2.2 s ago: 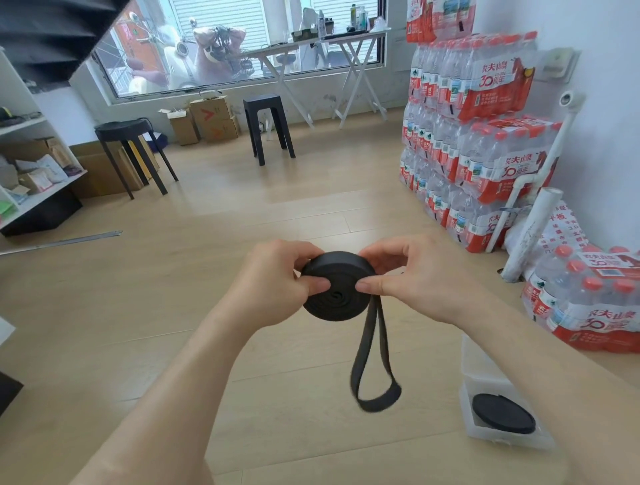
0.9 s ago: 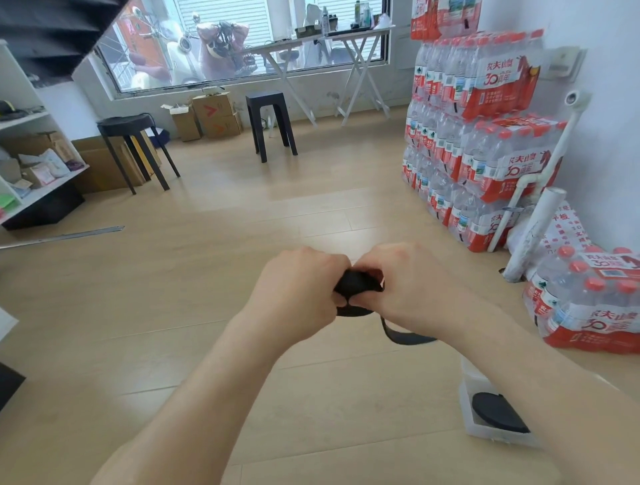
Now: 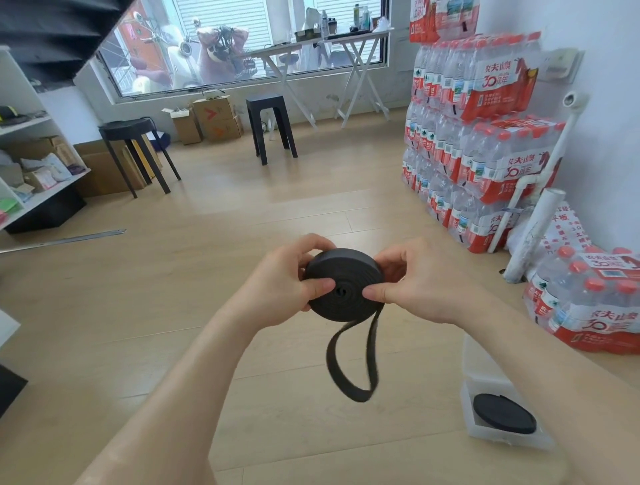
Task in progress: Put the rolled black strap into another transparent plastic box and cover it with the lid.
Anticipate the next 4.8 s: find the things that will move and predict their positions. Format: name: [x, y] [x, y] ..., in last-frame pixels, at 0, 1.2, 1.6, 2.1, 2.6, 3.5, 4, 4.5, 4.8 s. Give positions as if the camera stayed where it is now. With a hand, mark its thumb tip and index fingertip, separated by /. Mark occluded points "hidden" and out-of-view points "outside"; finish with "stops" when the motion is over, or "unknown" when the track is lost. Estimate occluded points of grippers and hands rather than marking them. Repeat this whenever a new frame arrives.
rolled black strap: [343, 286] [330, 273] [336, 282] [339, 307] [331, 280] [330, 255] [349, 252] [391, 303] [443, 325]
left hand: [330, 281]/[338, 259] [315, 273]/[321, 252] [321, 284]/[327, 264] [335, 296]/[344, 281] [323, 269]/[327, 247] [318, 247]/[317, 245] [337, 247]/[338, 244] [387, 260]/[382, 255] [416, 277]/[422, 271]
right hand: [362, 288]/[360, 280] [359, 284]/[353, 261] [360, 283]/[356, 265] [362, 297]/[352, 279] [365, 282]/[363, 251] [361, 245]/[361, 220] [382, 236]/[376, 219] [403, 265]/[378, 247] [439, 284]/[420, 250]

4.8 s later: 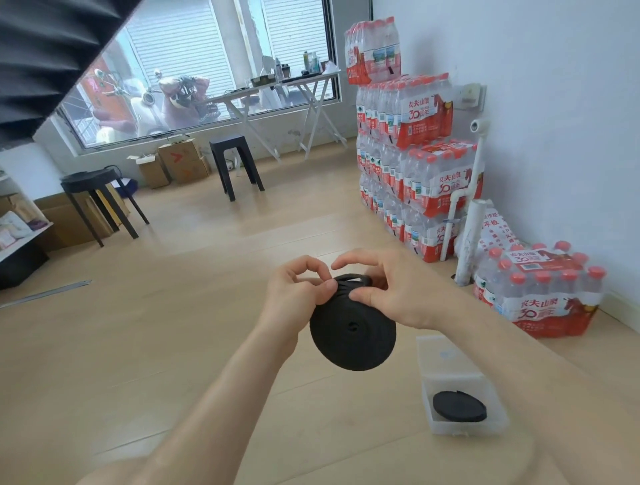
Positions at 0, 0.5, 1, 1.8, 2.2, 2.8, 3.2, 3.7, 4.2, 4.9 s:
rolled black strap: [352, 325] [486, 304] [482, 382] [469, 399] [468, 402] [474, 403] [475, 401] [469, 398] hidden hidden
left hand: [332, 289]/[332, 283] [511, 332]/[489, 277] [488, 404]/[484, 357] [471, 417]/[473, 387] [471, 413]/[473, 396] [477, 418]/[476, 395] [483, 419]/[475, 393] [453, 363]/[442, 325] [462, 418]/[450, 385] [463, 414]/[454, 389]
right hand: [346, 292]/[326, 267] [481, 279]/[470, 269] [495, 370]/[475, 362] [488, 393]/[480, 392] [492, 403]/[486, 402] [496, 411]/[488, 403] [473, 409]/[485, 392] [476, 405]/[485, 397] [470, 405]/[490, 382] [468, 414]/[469, 379]

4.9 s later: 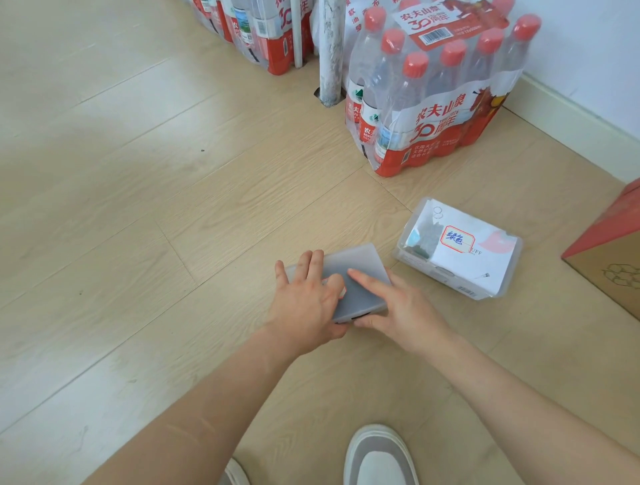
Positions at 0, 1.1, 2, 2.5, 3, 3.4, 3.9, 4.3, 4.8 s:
transparent plastic box with hinged lid: [342, 287] [341, 289] [315, 359] [308, 372] [312, 369] [314, 370] [315, 371] [314, 376] [307, 382]
left hand: [347, 320]/[332, 286] [343, 323]/[334, 293] [325, 330]/[296, 335] [308, 320]/[293, 322] [311, 324]/[296, 323] [313, 323]/[304, 326] [304, 325]/[302, 329] [309, 365]/[294, 321] [293, 342]/[290, 330]
right hand: [353, 320]/[350, 267] [357, 319]/[354, 277] [336, 335]/[356, 278] [297, 370]/[338, 276] [303, 349]/[346, 276] [319, 342]/[342, 270] [319, 346]/[335, 282] [317, 350]/[312, 284] [313, 354]/[296, 284]

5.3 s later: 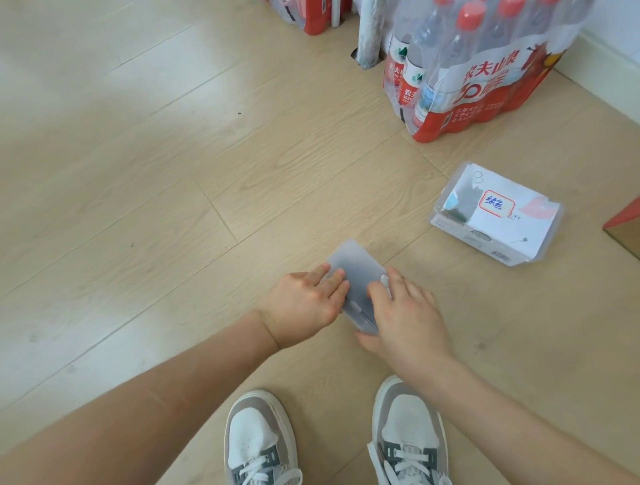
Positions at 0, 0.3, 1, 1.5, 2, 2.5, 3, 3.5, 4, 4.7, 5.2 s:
transparent plastic box with hinged lid: [358, 288] [363, 291] [390, 305] [385, 309] [367, 306] [362, 303] [373, 311] [361, 290] [350, 273] [359, 276] [363, 275]
left hand: [342, 285]/[340, 284] [351, 303]/[341, 293] [345, 332]/[344, 317] [354, 338]/[349, 322] [330, 335]/[330, 314] [332, 319]/[337, 299] [340, 320]/[336, 288] [359, 257]/[355, 240] [350, 285]/[346, 263] [330, 274]/[343, 248] [361, 293]/[355, 250]
right hand: [359, 347]/[377, 307] [377, 339]/[389, 326] [408, 345]/[407, 268] [402, 351]/[398, 287] [390, 348]/[393, 290] [366, 330]/[379, 281] [365, 329]/[372, 268] [357, 283]/[382, 257] [364, 274]/[384, 268] [360, 273]/[358, 247] [358, 268]/[357, 248]

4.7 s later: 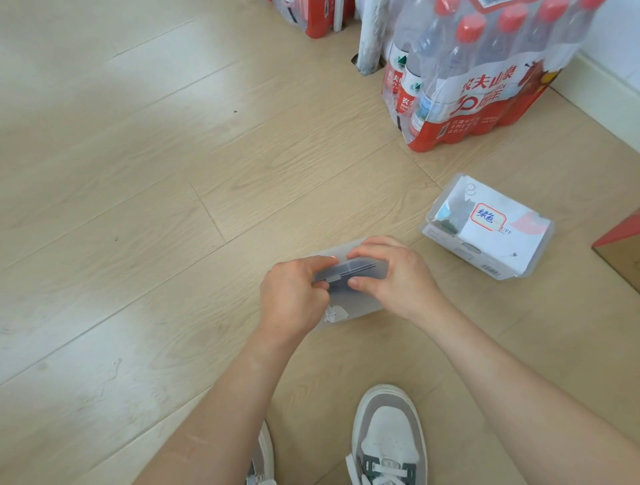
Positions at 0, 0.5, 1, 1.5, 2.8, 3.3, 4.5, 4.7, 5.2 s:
transparent plastic box with hinged lid: [346, 283] [350, 282] [352, 281] [349, 283] [345, 286] [333, 289] [339, 291] stops
left hand: [317, 280]/[331, 254] [347, 301]/[344, 256] [339, 291]/[355, 241] [349, 277]/[355, 241] [307, 319]/[320, 283] [309, 318]/[320, 283] [335, 281]/[336, 260] [338, 280]/[334, 256] [328, 265]/[327, 250]
right hand: [347, 280]/[346, 253] [345, 275]/[345, 254] [376, 265]/[380, 258] [377, 268]/[385, 258] [349, 268]/[347, 249] [341, 336]/[342, 262] [346, 329]/[343, 280] [347, 330]/[347, 280] [342, 326]/[350, 244]

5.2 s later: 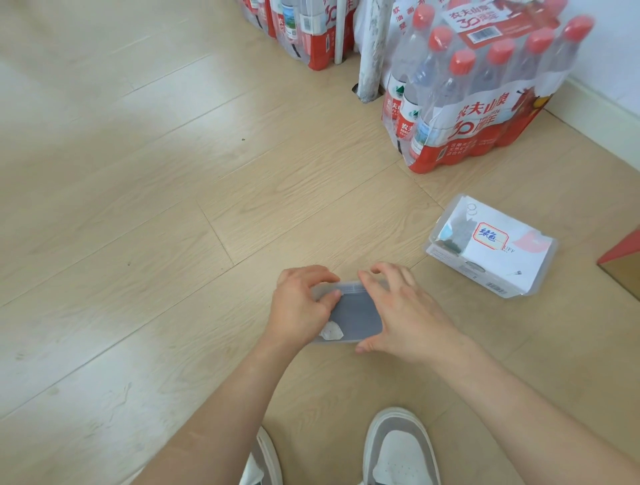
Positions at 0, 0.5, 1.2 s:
transparent plastic box with hinged lid: [346, 312] [351, 276] [359, 243]
left hand: [334, 287]/[333, 272] [321, 309]/[324, 292] [330, 270]/[350, 253]
right hand: [349, 347]/[356, 266] [376, 325]/[385, 300] [528, 294]/[491, 254]

